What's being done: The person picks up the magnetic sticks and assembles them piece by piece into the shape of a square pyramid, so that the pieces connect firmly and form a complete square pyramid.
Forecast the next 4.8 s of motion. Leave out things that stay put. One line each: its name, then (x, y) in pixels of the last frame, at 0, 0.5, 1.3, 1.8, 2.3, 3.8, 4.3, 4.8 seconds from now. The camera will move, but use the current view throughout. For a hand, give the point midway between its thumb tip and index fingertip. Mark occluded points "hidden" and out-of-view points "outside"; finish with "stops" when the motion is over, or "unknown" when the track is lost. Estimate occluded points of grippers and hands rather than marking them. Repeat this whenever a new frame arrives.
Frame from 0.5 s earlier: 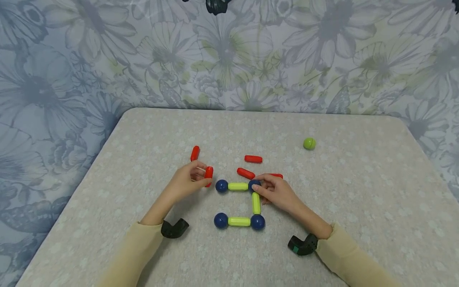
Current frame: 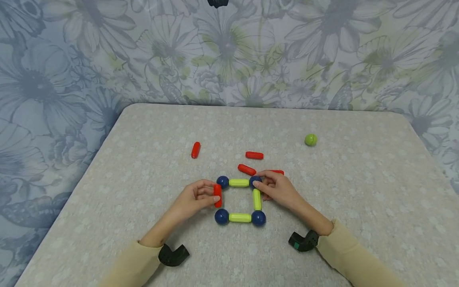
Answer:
red magnetic stick: (218, 195) (221, 199) (225, 196) (225, 197) (224, 198) (226, 193) (226, 192) (226, 188)
red magnetic stick: (277, 172) (277, 172) (277, 172) (277, 172) (273, 174) (234, 194) (231, 199) (229, 199)
left hand: (212, 193) (215, 197) (220, 188) (219, 188) (220, 182) (222, 176) (222, 176) (216, 189)
right hand: (248, 181) (248, 181) (250, 179) (250, 179) (265, 173) (230, 190) (224, 195) (224, 196)

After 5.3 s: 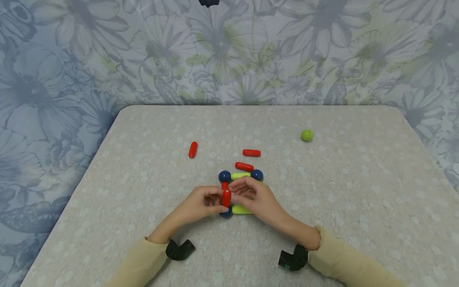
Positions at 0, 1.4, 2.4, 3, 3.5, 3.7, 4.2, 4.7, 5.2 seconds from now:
red magnetic stick: (224, 187) (235, 216) (244, 210) (244, 210) (244, 207) (243, 206) (240, 207) (236, 207) (240, 206)
red magnetic stick: (227, 199) (248, 211) (256, 203) (256, 202) (255, 199) (255, 198) (256, 195) (255, 197) (256, 201)
red magnetic stick: (245, 167) (245, 167) (243, 168) (251, 158) (264, 167) (268, 182) (222, 202) (225, 197) (225, 197)
left hand: (223, 205) (213, 211) (222, 175) stops
right hand: (227, 193) (252, 184) (240, 168) (247, 158) (262, 164) (266, 177) (219, 193) (215, 193) (234, 189)

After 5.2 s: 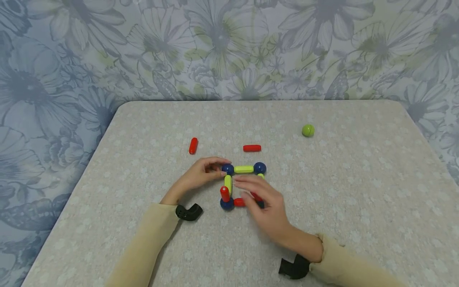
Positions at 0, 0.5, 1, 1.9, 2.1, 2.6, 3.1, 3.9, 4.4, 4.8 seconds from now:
frame of blue magnetic balls and yellow-green sticks: (245, 186) (243, 185) (250, 185) (255, 175) stops
red magnetic stick: (241, 203) (242, 202) (260, 197) (271, 173) stops
red magnetic stick: (257, 197) (254, 194) (268, 182) (269, 158) stops
red magnetic stick: (225, 194) (223, 193) (244, 200) (272, 185) stops
red magnetic stick: (252, 148) (252, 148) (252, 148) (252, 148) (252, 148) (251, 146) (235, 142) (237, 176) stops
left hand: (222, 169) (221, 168) (223, 179) (232, 158) (240, 144) (243, 147) (229, 145) (235, 177) (237, 179) (239, 180)
right hand: (235, 186) (253, 203) (264, 186) (264, 158) stops

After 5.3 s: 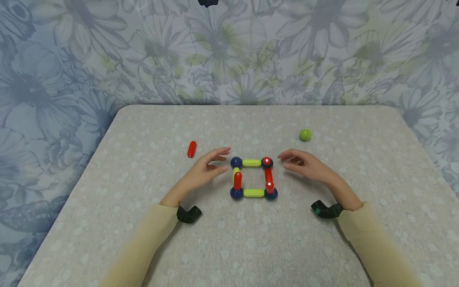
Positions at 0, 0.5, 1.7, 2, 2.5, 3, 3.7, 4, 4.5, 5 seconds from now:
frame of blue magnetic balls and yellow-green sticks: (253, 178) (252, 179) (247, 168) (247, 168) (247, 168) (247, 167) (247, 167) (247, 168) (244, 177) (244, 177)
red magnetic stick: (269, 175) (268, 176) (247, 154) (248, 154) (248, 154) (248, 154) (248, 153) (248, 155) (244, 161) (244, 161)
red magnetic stick: (267, 162) (266, 162) (238, 148) (239, 148) (239, 148) (239, 148) (239, 148) (239, 149) (235, 156) (235, 156)
red magnetic stick: (270, 187) (270, 188) (265, 148) (265, 148) (265, 149) (265, 148) (265, 149) (265, 149) (261, 153) (261, 153)
red magnetic stick: (237, 181) (238, 183) (258, 174) (257, 174) (258, 175) (258, 175) (258, 175) (258, 176) (259, 180) (256, 175)
red magnetic stick: (191, 149) (191, 149) (191, 149) (191, 149) (195, 150) (200, 151) (223, 162) (230, 170) (234, 177) (235, 178)
left hand: (225, 160) (234, 164) (220, 170) (190, 138) (191, 147) (196, 149) (218, 158) (224, 166) (230, 176) (233, 176)
right hand: (273, 164) (263, 195) (259, 152) (259, 153) (260, 153) (260, 153) (260, 153) (260, 153) (266, 164) (249, 180)

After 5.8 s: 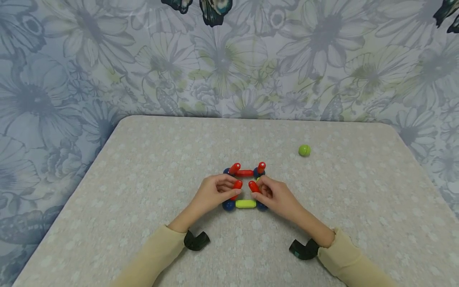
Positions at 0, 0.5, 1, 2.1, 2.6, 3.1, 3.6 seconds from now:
red magnetic stick: (262, 167) (261, 169) (257, 171) (253, 177) stops
green magnetic ball: (304, 151) (304, 151) (304, 151) (304, 151) (303, 153) (268, 162) hidden
left hand: (233, 188) (228, 169) (230, 173) (225, 171) (231, 194) (231, 194) unknown
right hand: (249, 193) (253, 169) (248, 172) (263, 164) (295, 153) (260, 162) unknown

